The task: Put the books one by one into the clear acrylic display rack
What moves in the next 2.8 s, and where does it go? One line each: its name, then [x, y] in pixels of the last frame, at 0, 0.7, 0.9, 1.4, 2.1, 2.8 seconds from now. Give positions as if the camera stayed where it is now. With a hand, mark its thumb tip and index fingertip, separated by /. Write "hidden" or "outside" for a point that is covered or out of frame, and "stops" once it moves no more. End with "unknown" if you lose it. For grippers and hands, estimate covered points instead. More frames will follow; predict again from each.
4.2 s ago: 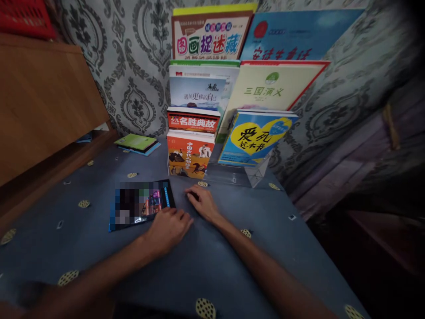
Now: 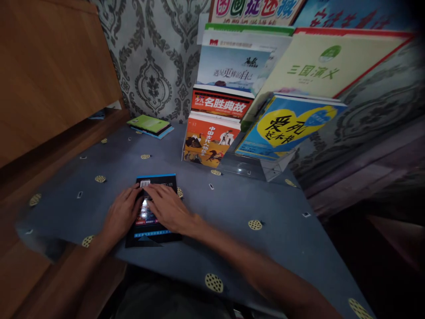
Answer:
left hand: [140, 198]/[144, 190] [138, 199]/[144, 190] [140, 198]/[144, 190] [140, 198]/[143, 189] [170, 212]/[175, 195] [174, 287]/[186, 242]
right hand: [145, 203]/[142, 190] [129, 194]/[136, 181] [142, 192]/[148, 178] [169, 185]/[165, 176] [170, 182]/[165, 174] [171, 192]/[169, 182]

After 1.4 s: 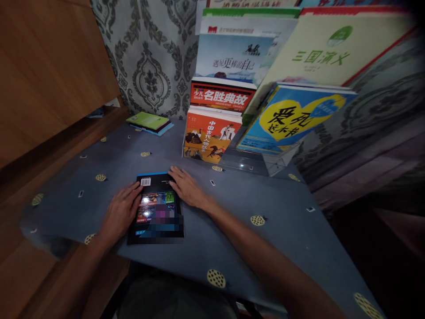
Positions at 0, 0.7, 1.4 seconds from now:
left hand: [140, 196]/[143, 187] [171, 209]/[175, 192] [176, 283]/[187, 239]

